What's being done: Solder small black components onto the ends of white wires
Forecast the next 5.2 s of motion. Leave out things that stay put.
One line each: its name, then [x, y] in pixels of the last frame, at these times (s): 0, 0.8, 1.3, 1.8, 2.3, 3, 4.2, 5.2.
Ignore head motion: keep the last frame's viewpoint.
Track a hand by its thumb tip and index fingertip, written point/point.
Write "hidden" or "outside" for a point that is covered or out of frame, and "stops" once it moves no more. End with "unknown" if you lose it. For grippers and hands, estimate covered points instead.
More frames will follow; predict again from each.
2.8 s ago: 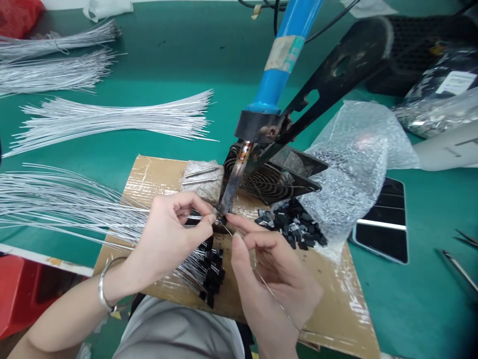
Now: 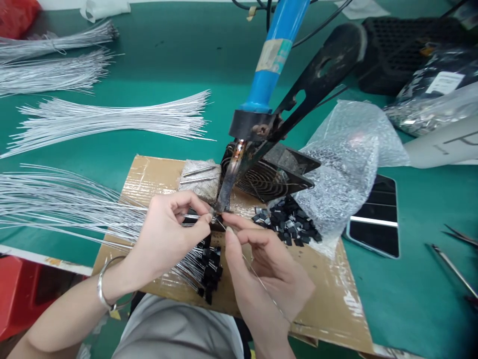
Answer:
thin solder wire: [258, 279] [258, 280] [258, 280] [258, 280] [257, 281] [259, 282] [257, 281] [263, 301]
white wire pair: [114, 204] [115, 205] [115, 204] [115, 205] [114, 205] [114, 206] [115, 205] [104, 244]
small black component: [217, 218] [216, 218] [216, 219] [216, 219] [215, 219] [216, 220] [215, 220] [213, 260]
left hand: [211, 218]/[210, 222] [211, 219]/[210, 222] [211, 219]/[210, 222] [211, 219]/[211, 222] [210, 219]/[210, 223] [210, 220]/[210, 223] [211, 220]/[209, 223] [196, 254]/[193, 265]
right hand: [229, 232]/[229, 244] [229, 232]/[229, 242] [227, 232]/[228, 243] [227, 231]/[227, 242] [225, 232]/[227, 241] [226, 233]/[227, 240] [224, 233]/[225, 240] [239, 248]/[216, 267]

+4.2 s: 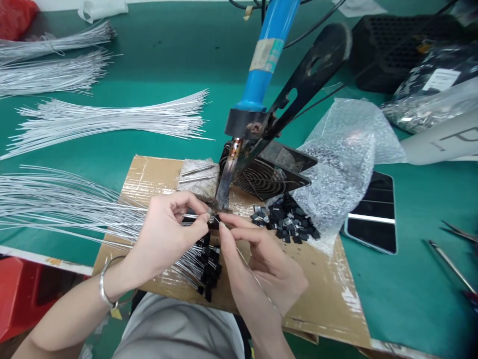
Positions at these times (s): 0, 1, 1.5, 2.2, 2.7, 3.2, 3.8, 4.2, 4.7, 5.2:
thin solder wire: [255, 277] [261, 298] [258, 286] [246, 298] [244, 304] [264, 271] [272, 263] [263, 268] [252, 288] [258, 265]
white wire pair: [114, 204] [103, 243] [98, 242] stops
small black component: [214, 218] [212, 258] [204, 254] [204, 262] [202, 262] hidden hidden hidden hidden hidden
small brown block: hidden [219, 218] [219, 218] [219, 218] [219, 218] [216, 218] [215, 218] [212, 223] [210, 226] [211, 220]
left hand: [209, 218]/[208, 221] [194, 252]/[192, 263] [190, 250]/[187, 260] [183, 255]/[183, 267] [184, 256]/[184, 269] [185, 252]/[190, 259] [196, 219]/[200, 204] [195, 224]/[202, 220] [193, 226]/[202, 223] [194, 220]/[202, 216]
right hand: [223, 231]/[223, 238] [237, 246]/[215, 265] unknown

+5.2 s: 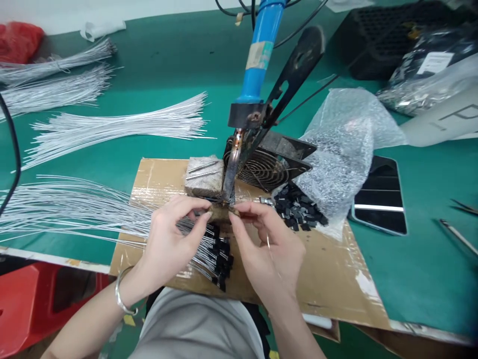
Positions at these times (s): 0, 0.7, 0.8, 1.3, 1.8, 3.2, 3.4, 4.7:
thin solder wire: [270, 249] [268, 249] [288, 258] [307, 268] [308, 267] [262, 285] [260, 283] [260, 277]
white wire pair: hidden hidden hidden [122, 132] [114, 133] [135, 217] [131, 219] [115, 244]
left hand: [204, 213]/[211, 209] [156, 165]/[160, 164] [140, 147]/[146, 144] [138, 141]/[136, 132] [113, 137]/[122, 140] [128, 215]/[132, 214] [129, 217]/[133, 216] [214, 251]/[211, 265]
right hand: [234, 214]/[233, 210] [246, 205]/[239, 201] [279, 213]/[253, 203] [303, 223]/[268, 215] [299, 224]/[266, 219] [215, 256]/[215, 266] [218, 249]/[225, 275] [225, 249]/[226, 267]

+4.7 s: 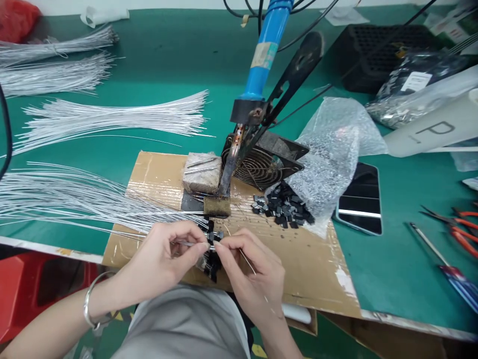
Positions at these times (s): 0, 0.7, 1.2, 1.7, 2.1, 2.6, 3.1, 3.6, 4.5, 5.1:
thin solder wire: [251, 266] [262, 252] [253, 262] [257, 258] [255, 258] [253, 259] [251, 256] [252, 257] [259, 255] [253, 256]
left hand: [209, 242]/[205, 255] [210, 235]/[203, 246] [210, 233]/[204, 244] [210, 236]/[206, 249] [209, 234]/[208, 245] [207, 233]/[205, 246] [208, 228]/[203, 240] [204, 229]/[202, 241] [204, 236]/[206, 246] [205, 231]/[206, 244]
right hand: [219, 241]/[220, 258] [270, 228]/[241, 254] [216, 237]/[210, 238] [219, 238]/[214, 249] [220, 235]/[214, 244] [220, 234]/[215, 242] [220, 232]/[211, 232] [218, 233]/[210, 235] [219, 237]/[216, 247] [220, 234]/[215, 239]

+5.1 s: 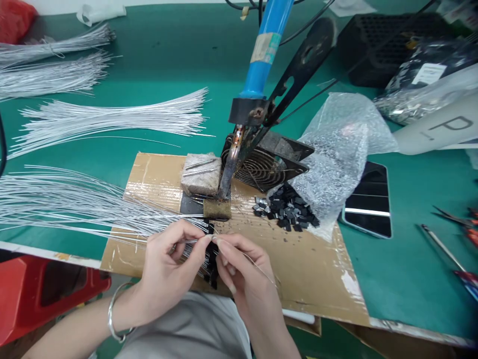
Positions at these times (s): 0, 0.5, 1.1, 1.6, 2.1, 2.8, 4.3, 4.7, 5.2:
thin solder wire: [254, 264] [253, 267] [296, 264] [298, 268] [289, 269] [268, 277] [264, 265] stops
small black component: hidden hidden [257, 209] [254, 222] [239, 232] [217, 235] [216, 235] stops
left hand: [204, 236]/[205, 250] [203, 234]/[204, 247] [203, 231]/[205, 235] [202, 231]/[205, 238] [203, 230]/[203, 239] [206, 230]/[205, 238] [206, 232]/[209, 243] [206, 230]/[208, 243] [208, 229]/[208, 239]
right hand: [219, 240]/[214, 245] [220, 238]/[212, 241] [258, 219]/[251, 213] [257, 221]/[260, 227] [239, 227]/[238, 228] [224, 241]/[216, 236] [222, 232]/[215, 232] [221, 232]/[214, 230] [226, 228]/[216, 229]

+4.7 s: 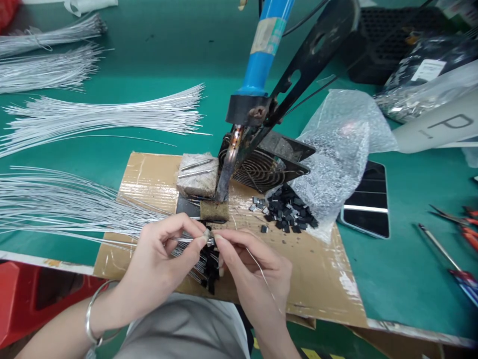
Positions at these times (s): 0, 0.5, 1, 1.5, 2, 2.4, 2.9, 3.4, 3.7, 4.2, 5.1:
thin solder wire: [262, 271] [260, 270] [259, 261] [263, 260] [266, 254] stops
white wire pair: [106, 240] [107, 240] [111, 219] [117, 210] [120, 204] [120, 203] [119, 203] [118, 202] [118, 201] [115, 202] [113, 203]
small black component: [211, 238] [213, 236] [215, 221] [215, 212] [218, 208] stops
left hand: [202, 235]/[204, 249] [204, 234]/[205, 244] [201, 221]/[203, 229] [205, 211]/[207, 216] [205, 206]/[209, 212] stops
right hand: [218, 236]/[211, 236] [223, 232]/[213, 234] [246, 230]/[244, 256] [235, 224]/[238, 245] [237, 219]/[243, 239] stops

